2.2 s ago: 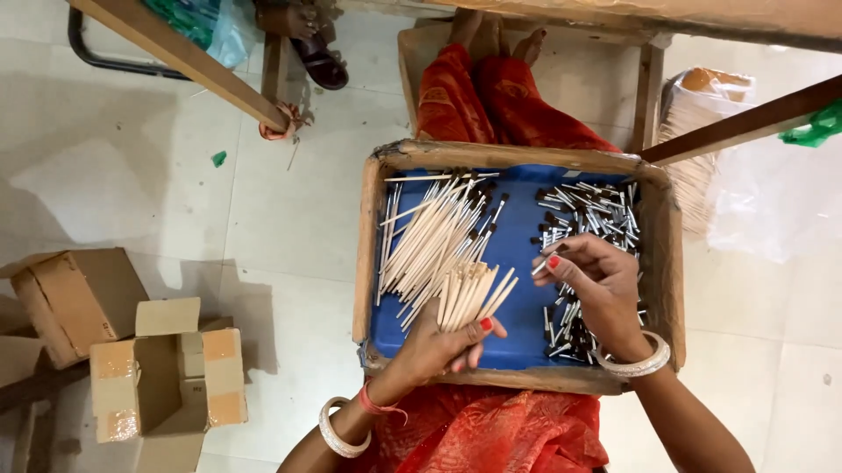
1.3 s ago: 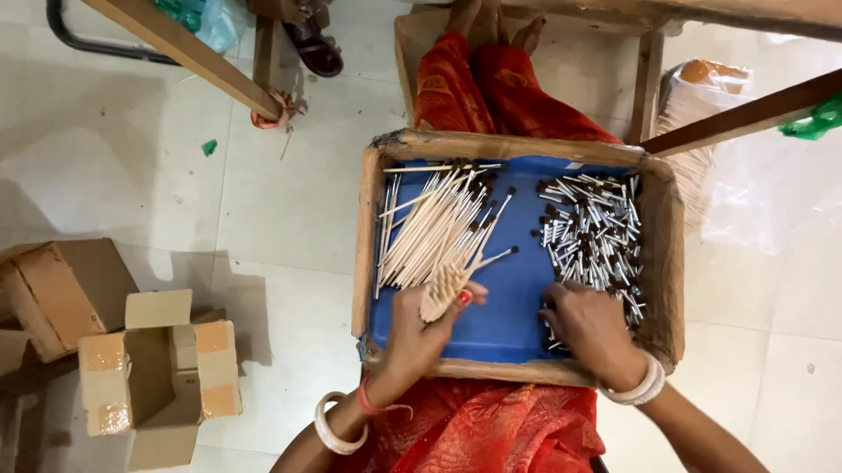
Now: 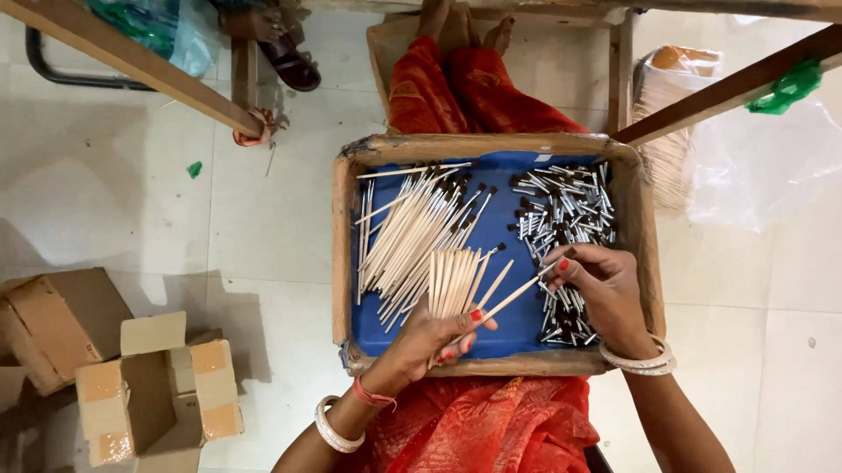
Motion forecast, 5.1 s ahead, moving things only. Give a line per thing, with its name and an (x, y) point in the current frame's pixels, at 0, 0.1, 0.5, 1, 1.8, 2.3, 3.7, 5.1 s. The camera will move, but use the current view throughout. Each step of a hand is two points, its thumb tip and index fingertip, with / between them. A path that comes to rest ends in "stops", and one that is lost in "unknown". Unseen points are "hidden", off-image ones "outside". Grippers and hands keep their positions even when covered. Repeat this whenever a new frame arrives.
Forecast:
bundle of wooden sticks: (453, 286) (452, 286) (463, 296) (446, 295) (468, 306) (435, 283) (472, 304) (450, 288)
brush tip with metal ferrule: (558, 261) (556, 262) (541, 262) (500, 249) hidden hidden hidden hidden
brush tip with metal ferrule: hidden hidden hidden hidden (538, 268) (496, 244) (496, 244) hidden
left hand: (479, 312)/(479, 306) (478, 312)/(479, 308) (461, 322)/(470, 306) (454, 316)/(466, 295) (470, 326)/(479, 308) (460, 298)/(469, 296) (475, 316)/(488, 306) (480, 312)/(484, 316)
right hand: (559, 262)/(548, 263) (558, 261)/(545, 262) (539, 269)/(530, 268) (557, 279)/(548, 265) (549, 262)/(542, 254) (562, 249)/(568, 236) (557, 265)/(551, 255) (598, 291)/(590, 274)

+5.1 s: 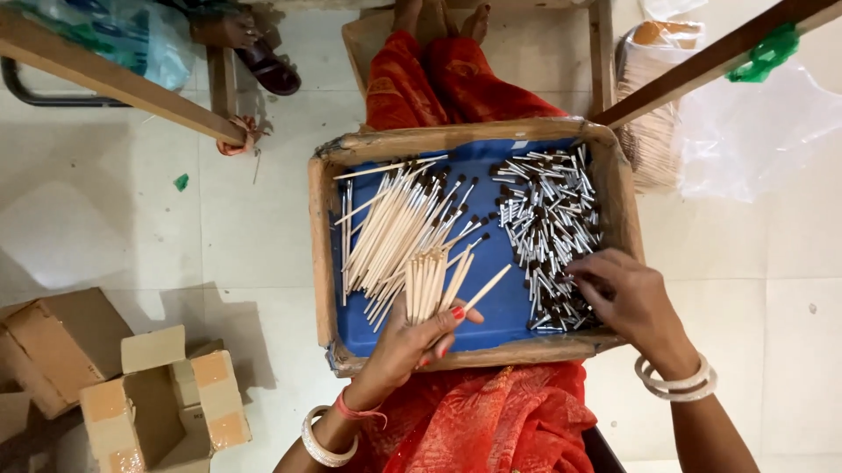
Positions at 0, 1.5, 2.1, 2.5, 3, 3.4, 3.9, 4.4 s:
bundle of wooden sticks: (429, 286) (446, 305) (430, 297) (451, 306) (393, 282) (423, 287) (446, 296) (447, 305)
brush tip with metal ferrule: hidden hidden (507, 252) (491, 268) hidden hidden hidden hidden
brush tip with metal ferrule: hidden hidden hidden hidden hidden hidden (536, 264) (518, 275)
left hand: (459, 309)/(464, 312) (449, 322)/(458, 315) (455, 316)/(469, 313) (458, 321)/(468, 302) (432, 291)/(444, 287) (448, 306)/(460, 295) (474, 323)/(488, 329) (460, 327)/(472, 318)
right hand: (579, 281)/(571, 265) (528, 266)/(525, 258) (521, 243)/(520, 232) (506, 262)/(508, 257) (531, 279)/(538, 263) (541, 270)/(541, 258) (551, 260)/(544, 252) (526, 269)/(520, 263)

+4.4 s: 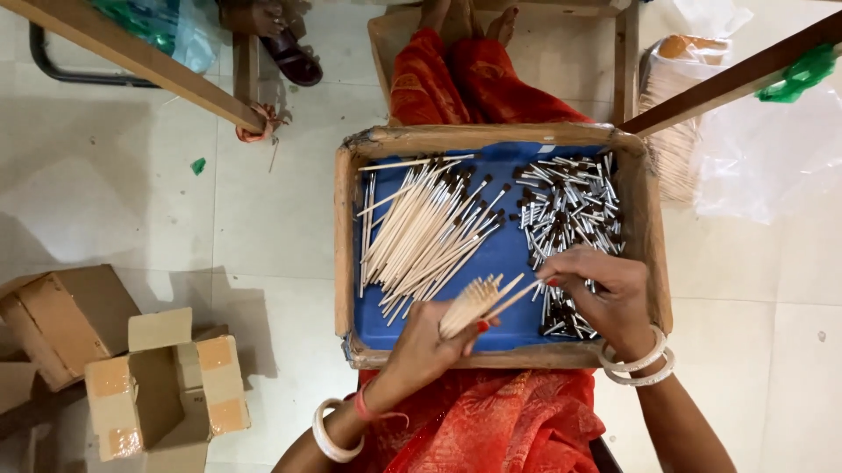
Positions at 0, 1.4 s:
bundle of wooden sticks: (468, 306) (451, 296)
left hand: (480, 328)/(493, 320) (479, 310)/(491, 324)
right hand: (551, 275)/(546, 268) (572, 236)/(578, 219)

